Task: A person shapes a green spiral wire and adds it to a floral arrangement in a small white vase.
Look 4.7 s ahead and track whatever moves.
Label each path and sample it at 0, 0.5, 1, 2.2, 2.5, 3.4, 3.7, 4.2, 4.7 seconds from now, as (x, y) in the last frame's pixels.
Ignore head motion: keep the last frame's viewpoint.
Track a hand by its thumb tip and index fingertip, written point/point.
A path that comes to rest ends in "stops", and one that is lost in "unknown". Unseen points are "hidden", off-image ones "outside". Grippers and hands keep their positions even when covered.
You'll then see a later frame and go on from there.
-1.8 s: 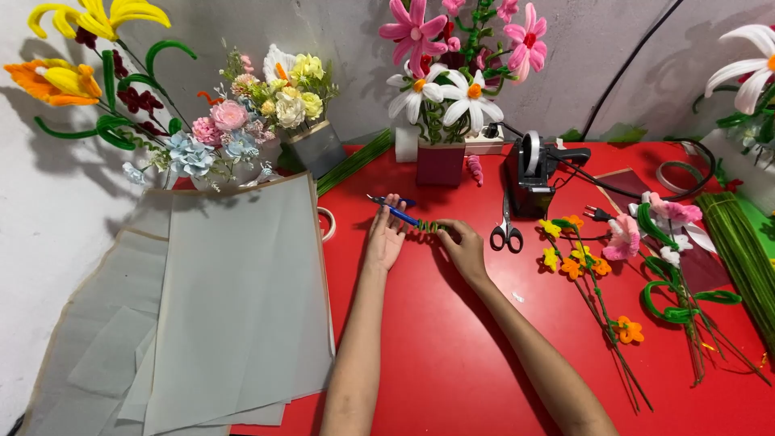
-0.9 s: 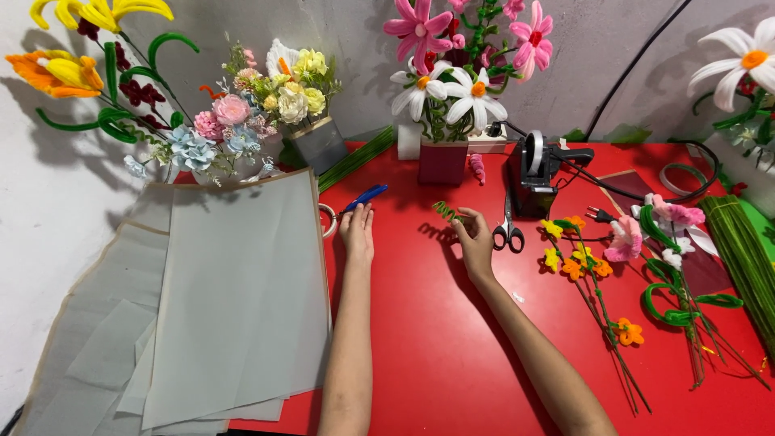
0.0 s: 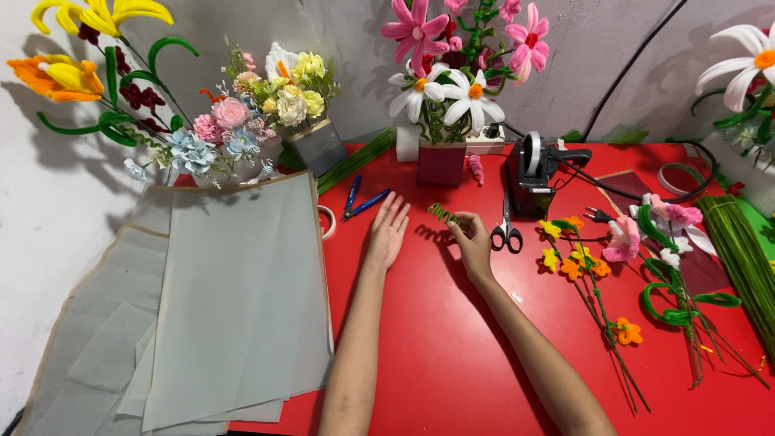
green spiral pipe cleaner: (442, 213) (440, 219) (437, 221) (433, 217) (429, 217) (428, 217) (422, 216) (424, 216) (430, 213)
left hand: (392, 206)/(392, 192) (431, 224)/(427, 209) (425, 219)/(417, 211) (398, 208)/(396, 210) (389, 206)/(388, 210) (386, 205)/(384, 209) (370, 203)/(370, 208) (379, 203)/(378, 207) (384, 204)/(384, 207)
right hand: (448, 221)/(454, 213) (458, 217)/(456, 206) (450, 223)/(451, 208) (464, 217)/(464, 208) (465, 217)/(465, 208) (469, 216)/(467, 208) (472, 214)/(470, 208) (470, 216)/(468, 209) (492, 204)/(468, 201)

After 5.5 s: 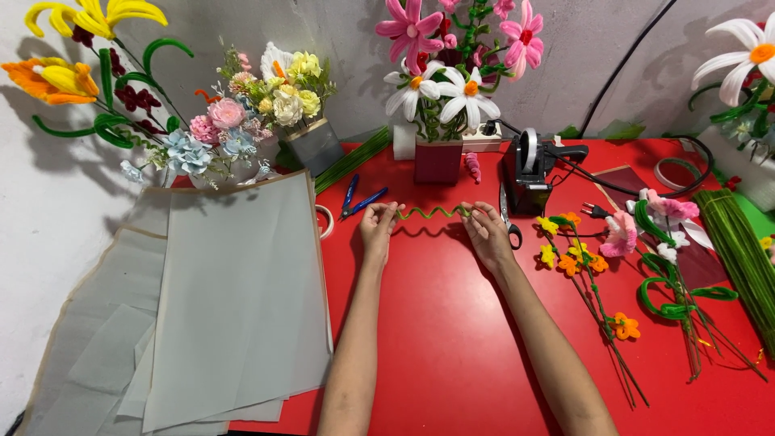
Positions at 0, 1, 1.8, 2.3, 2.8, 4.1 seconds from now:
green spiral pipe cleaner: (432, 213) (432, 215) (417, 212) (410, 194) (406, 198) (428, 184)
left hand: (394, 204)/(388, 207) (396, 204)/(391, 206) (447, 219)/(444, 211) (443, 220)/(438, 213) (446, 221)/(445, 216) (444, 221)/(445, 213)
right hand: (474, 211)/(476, 203) (470, 211)/(470, 205) (461, 216)/(460, 211) (448, 221)/(453, 214) (449, 222)/(452, 217) (453, 219)/(448, 210)

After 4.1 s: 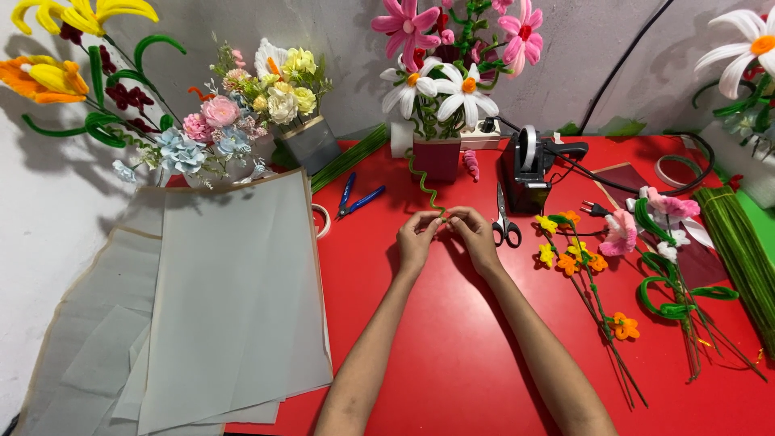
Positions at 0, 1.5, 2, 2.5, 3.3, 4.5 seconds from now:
green spiral pipe cleaner: (424, 183) (418, 266) (430, 246) (463, 233) (481, 217) (487, 207)
left hand: (441, 221)/(441, 212) (391, 206)/(396, 201) (390, 208)/(396, 203) (423, 209)/(431, 208) (436, 224)/(436, 216) (438, 225)/(441, 221)
right hand: (449, 219)/(445, 210) (465, 213)/(463, 200) (430, 235)/(428, 210) (441, 221)/(439, 226) (455, 217)/(454, 203) (439, 224)/(438, 221)

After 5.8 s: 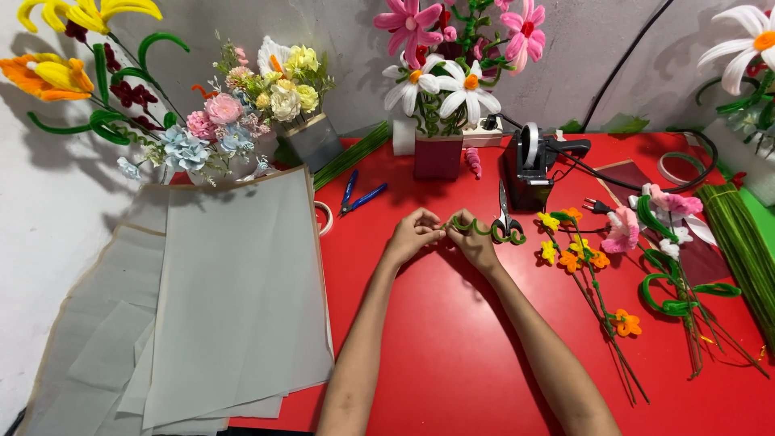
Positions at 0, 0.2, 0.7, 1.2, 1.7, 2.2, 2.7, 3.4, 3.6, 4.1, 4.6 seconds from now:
green spiral pipe cleaner: (486, 230) (484, 232) (481, 228) (483, 220) (482, 199) (454, 199) (412, 199) (423, 197) (426, 194) (457, 191) (447, 180)
left hand: (443, 236)/(440, 222) (445, 238)/(443, 226) (439, 238)/(443, 231) (440, 238)/(441, 231) (440, 235)/(443, 229) (439, 230)/(442, 228) (444, 238)/(444, 231) (441, 225)/(442, 216) (440, 223)/(442, 217) (439, 227)/(442, 223) (440, 219)/(441, 216)

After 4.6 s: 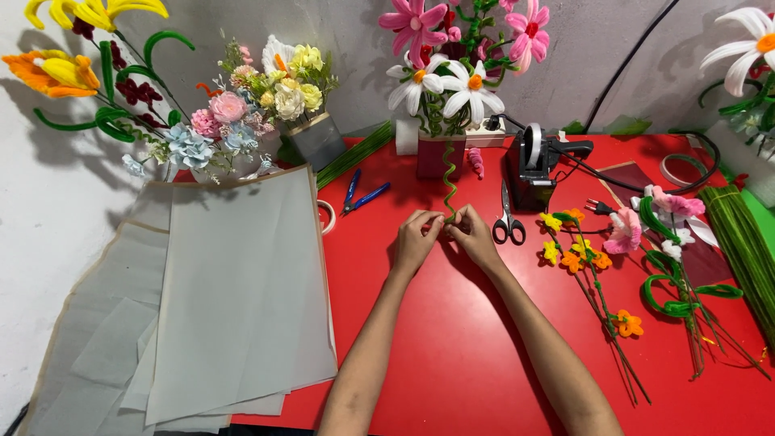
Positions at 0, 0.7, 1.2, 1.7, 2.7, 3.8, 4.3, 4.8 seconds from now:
green spiral pipe cleaner: (449, 180) (448, 178) (450, 178) (436, 185) (391, 180) (363, 153) (377, 169) (417, 161)
square vase of pink and white flowers: (441, 154) (441, 154) (441, 154) (441, 154) (438, 155) (436, 210) (442, 217) (445, 213)
left hand: (442, 219)/(443, 216) (442, 223)/(445, 217) (445, 224)/(449, 217) (442, 228)/(445, 219) (409, 201)/(399, 199) (402, 189)/(392, 173) (420, 198)/(409, 183) (454, 202)/(438, 186)
right hand: (446, 227)/(454, 222) (443, 227)/(447, 219) (443, 225)/(442, 222) (444, 226)/(443, 220) (447, 156)/(457, 135) (452, 204)/(450, 179) (466, 200)/(461, 189) (444, 217)/(457, 210)

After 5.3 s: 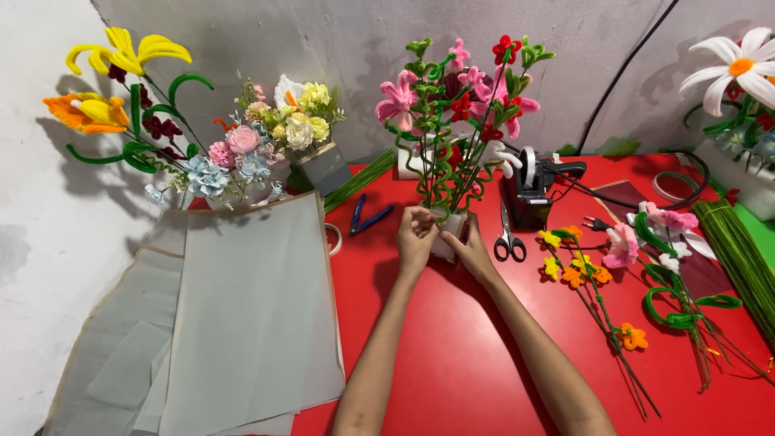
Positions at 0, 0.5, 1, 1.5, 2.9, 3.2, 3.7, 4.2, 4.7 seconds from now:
green spiral pipe cleaner: (443, 194) (455, 198) (471, 195) (496, 203) (476, 172) stops
left hand: (437, 223)/(428, 213) (446, 225)/(436, 220) (449, 227)/(440, 222) (449, 227)/(404, 210) (451, 233)/(422, 213) stops
right hand: (436, 230)/(463, 203) (451, 221)/(485, 188) (454, 230)/(446, 220) (454, 231)/(444, 222) (458, 196)/(461, 197) (461, 201)/(460, 201) (463, 204)/(462, 204) stops

